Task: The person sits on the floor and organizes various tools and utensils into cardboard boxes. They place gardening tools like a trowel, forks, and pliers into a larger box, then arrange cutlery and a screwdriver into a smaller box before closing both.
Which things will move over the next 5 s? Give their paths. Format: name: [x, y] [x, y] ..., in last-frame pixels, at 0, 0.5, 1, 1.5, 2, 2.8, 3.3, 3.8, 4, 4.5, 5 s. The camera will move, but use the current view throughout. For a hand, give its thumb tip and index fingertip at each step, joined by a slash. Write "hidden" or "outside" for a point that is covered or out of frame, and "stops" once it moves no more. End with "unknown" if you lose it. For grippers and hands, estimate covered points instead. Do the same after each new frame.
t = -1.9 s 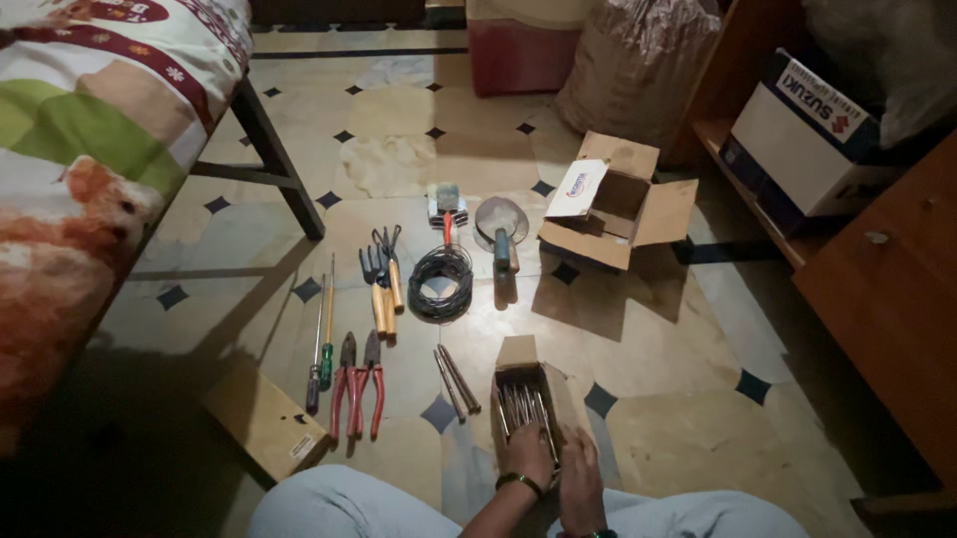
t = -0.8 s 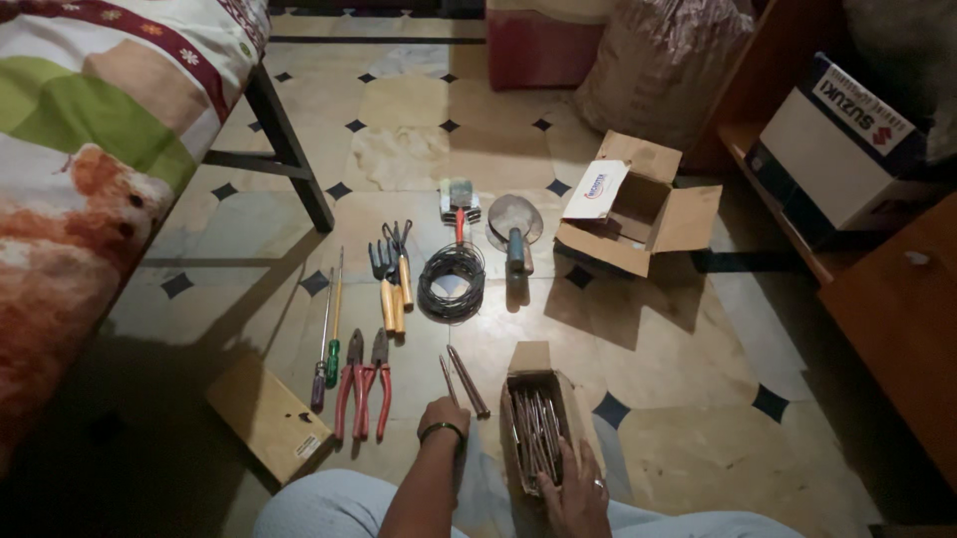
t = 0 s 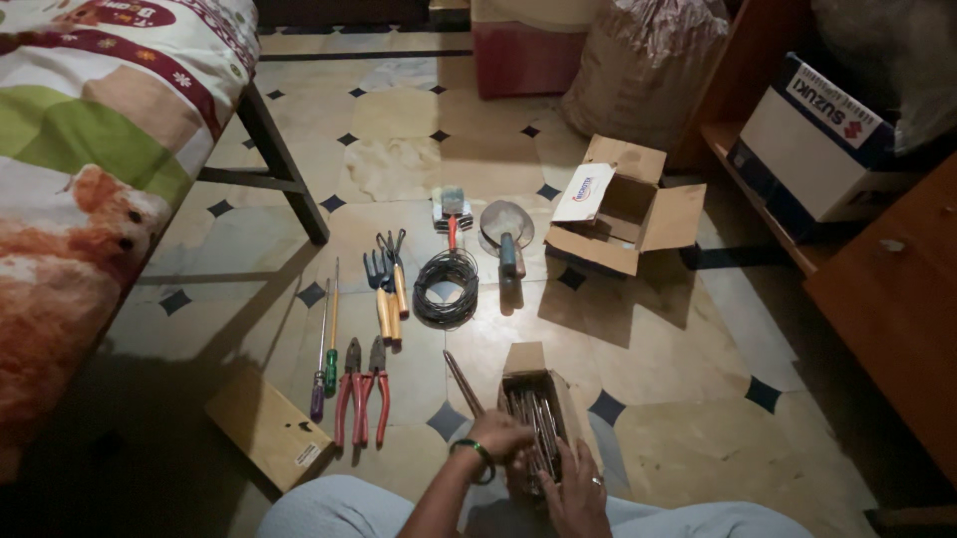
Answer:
long metal nail: [462, 384] [462, 384] [462, 384] [462, 384] [462, 384] [451, 392] [511, 383] hidden hidden hidden hidden
left hand: [531, 433]/[526, 442] [532, 453]/[519, 445] [534, 458]/[528, 423] [526, 444]/[521, 419] [520, 423]/[511, 409] [465, 422]/[452, 414] [523, 421]/[515, 410] [541, 446]/[535, 447] [538, 432]/[533, 435] [483, 413]/[477, 412] [478, 393]/[457, 381]
right hand: [545, 473]/[563, 438] [545, 473]/[562, 439] [545, 472]/[563, 440] [545, 474]/[562, 442] [544, 475]/[560, 444] [543, 475]/[560, 444] [562, 464]/[561, 444] [563, 464]/[561, 440] [558, 464]/[560, 441] [551, 468]/[560, 442] [571, 457]/[564, 437]

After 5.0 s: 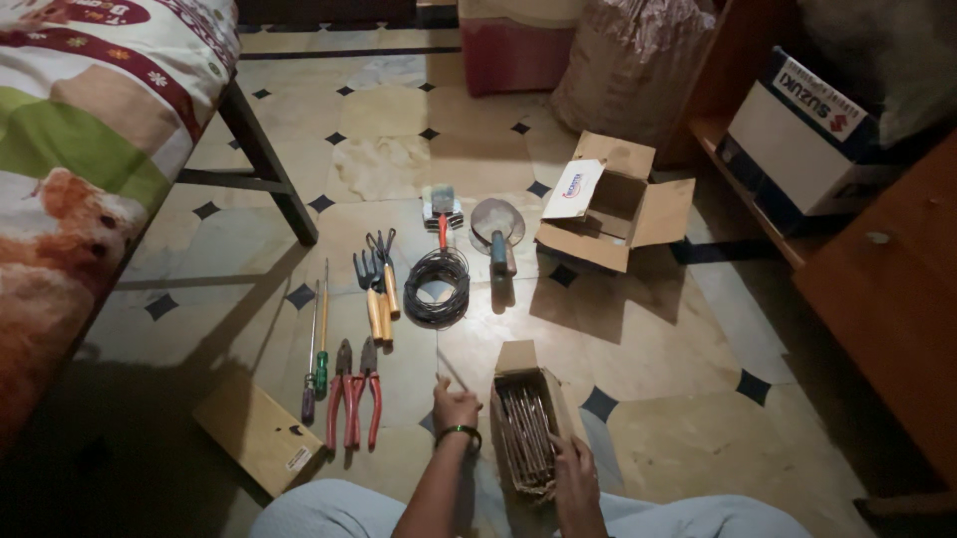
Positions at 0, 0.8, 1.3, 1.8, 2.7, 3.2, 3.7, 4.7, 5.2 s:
left hand: [470, 393]/[449, 381] [537, 449]/[533, 420] [507, 432]/[492, 385] [513, 443]/[479, 396] [495, 393]/[463, 361] [501, 415]/[501, 402] [506, 419]/[493, 392] [497, 399]/[483, 397] [494, 410]/[481, 397]
right hand: [564, 456]/[557, 435] [558, 462]/[558, 438] [540, 470]/[553, 438] [546, 468]/[613, 451] [606, 453]/[613, 451] [582, 463]/[586, 453] [582, 462]/[619, 440] [541, 481]/[553, 455] [543, 486]/[537, 458]

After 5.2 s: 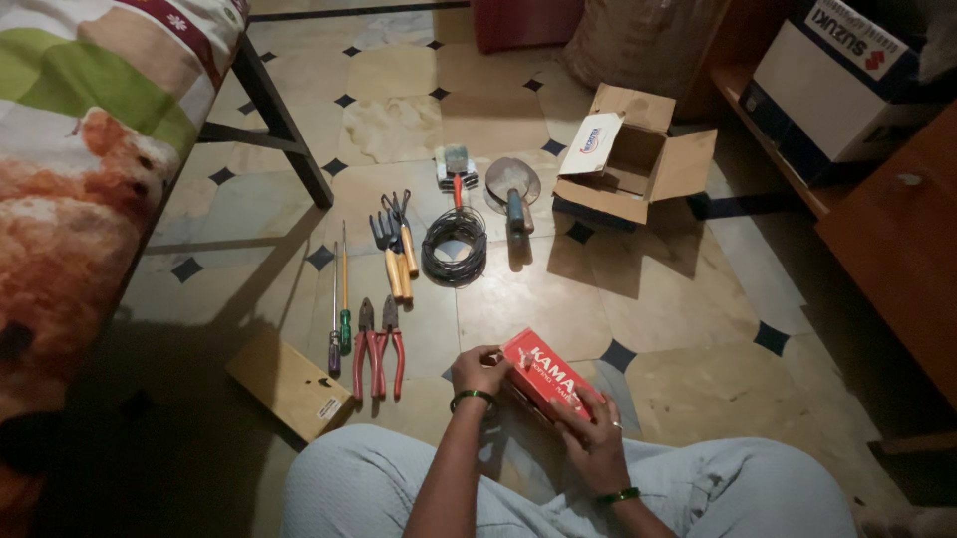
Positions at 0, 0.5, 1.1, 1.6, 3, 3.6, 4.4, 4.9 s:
small red Kamal cardboard box: [547, 380] [548, 380] [538, 370] [532, 371] [734, 343] [745, 348] [760, 355] [760, 355]
large open brown cardboard box: [628, 160] [628, 160] [628, 160] [628, 160] [628, 160] [610, 144] [630, 252] [570, 335]
left hand: [510, 361]/[497, 349] [510, 368]/[485, 354] [511, 368]/[497, 359] [500, 363]/[495, 358] [455, 310]/[453, 300] [463, 319]/[459, 316] [483, 324]/[480, 320] [543, 400]/[543, 374]
right hand: [561, 428]/[554, 401] [563, 428]/[555, 409] [528, 426]/[545, 389] [534, 414]/[522, 371] [706, 344]/[730, 322] [614, 193]/[634, 176] [612, 330]/[608, 318] [570, 433]/[568, 395]

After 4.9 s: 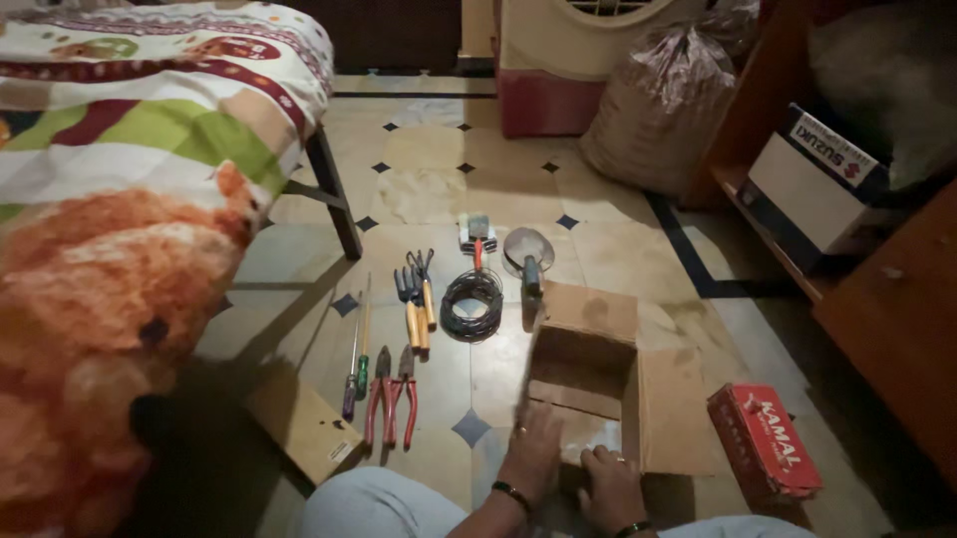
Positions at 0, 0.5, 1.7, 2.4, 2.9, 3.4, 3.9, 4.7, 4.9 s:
large open brown cardboard box: [586, 392] [568, 413] [546, 413] [525, 330] stops
large trowel with blue handle: [529, 262] [529, 262] [529, 262] [529, 262] [531, 246] [533, 221] [503, 240] [567, 381] [559, 394]
left hand: [557, 456]/[558, 429] [516, 449]/[496, 407] [481, 386]/[488, 347] [500, 363]/[492, 334] [495, 357]/[492, 339] [497, 359]/[491, 339] [497, 309]/[492, 306] [465, 311]/[463, 324] [501, 335]/[497, 347]
right hand: [581, 494]/[580, 454] [594, 462]/[644, 422] [587, 469]/[594, 475] [546, 265]/[557, 258] [525, 273]/[552, 279] [551, 235]/[549, 243] [570, 301]/[569, 301] [637, 330]/[626, 329] [615, 343]/[604, 347]

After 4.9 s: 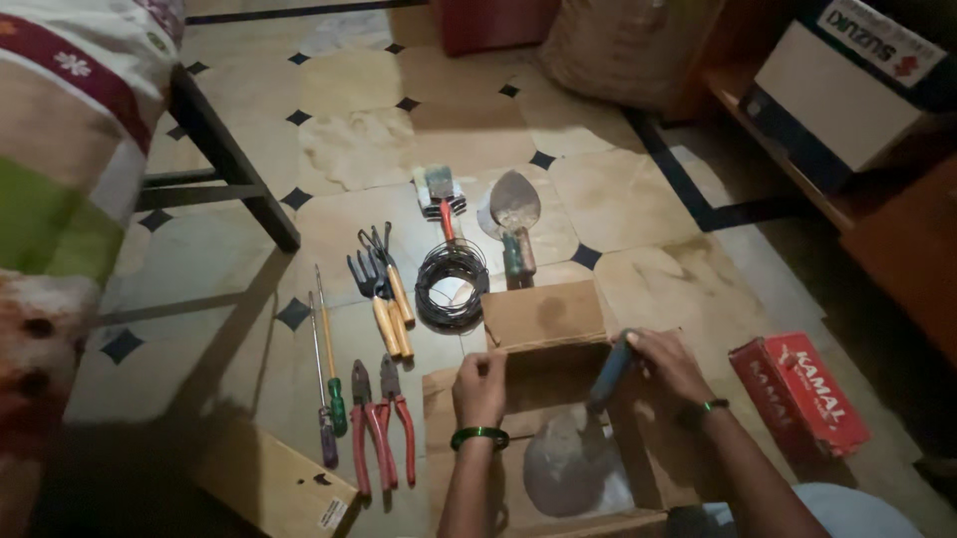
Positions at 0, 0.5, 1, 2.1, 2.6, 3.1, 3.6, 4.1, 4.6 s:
large trowel with blue handle: [586, 426] [592, 413] [592, 409] hidden [608, 359] stops
rusty trowel with wooden handle: [517, 218] [517, 218] [517, 218] [512, 218] [566, 224] [605, 402] [599, 405] [599, 404] [625, 355]
left hand: [499, 353]/[494, 362] [561, 463]/[556, 449] [564, 499]/[560, 437] [509, 334]/[508, 332] [483, 335]/[492, 335] [561, 421]/[536, 410] [563, 445]/[538, 414] [575, 459]/[542, 393] [563, 384]/[540, 356]
right hand: [636, 338]/[620, 341] [630, 317]/[627, 310] [625, 307]/[628, 294] [525, 240]/[524, 247] [671, 220]/[662, 233] [660, 335]/[656, 345] [641, 348]/[655, 324] [637, 336]/[646, 316] [590, 259]/[592, 248]

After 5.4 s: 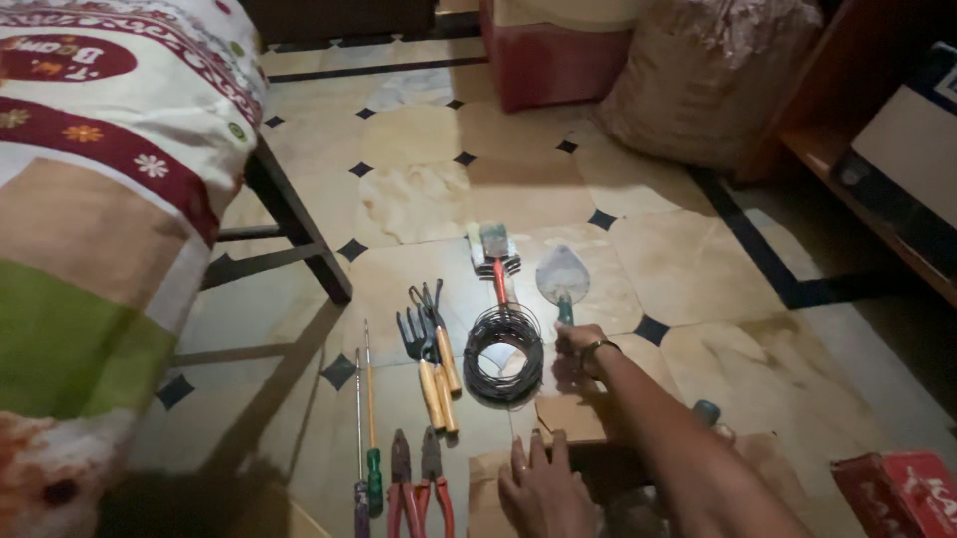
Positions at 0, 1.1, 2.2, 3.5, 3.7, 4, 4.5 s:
small trowel with green handle: [564, 288] outside [716, 530] [737, 507] stops
coil of black wire: [502, 354] [502, 354] [502, 354] [500, 358] [490, 360] [497, 366] [652, 530]
left hand: [577, 479]/[555, 428] outside [673, 529]/[651, 497] [448, 414]/[448, 400] [457, 410]/[454, 401] [468, 415]/[448, 401] [597, 503]/[578, 462]
right hand: [556, 326]/[560, 339] [740, 483]/[739, 503] [742, 516]/[782, 480] [491, 414]/[495, 384] [479, 404]/[484, 389] [508, 425]/[506, 383] outside/[709, 523]

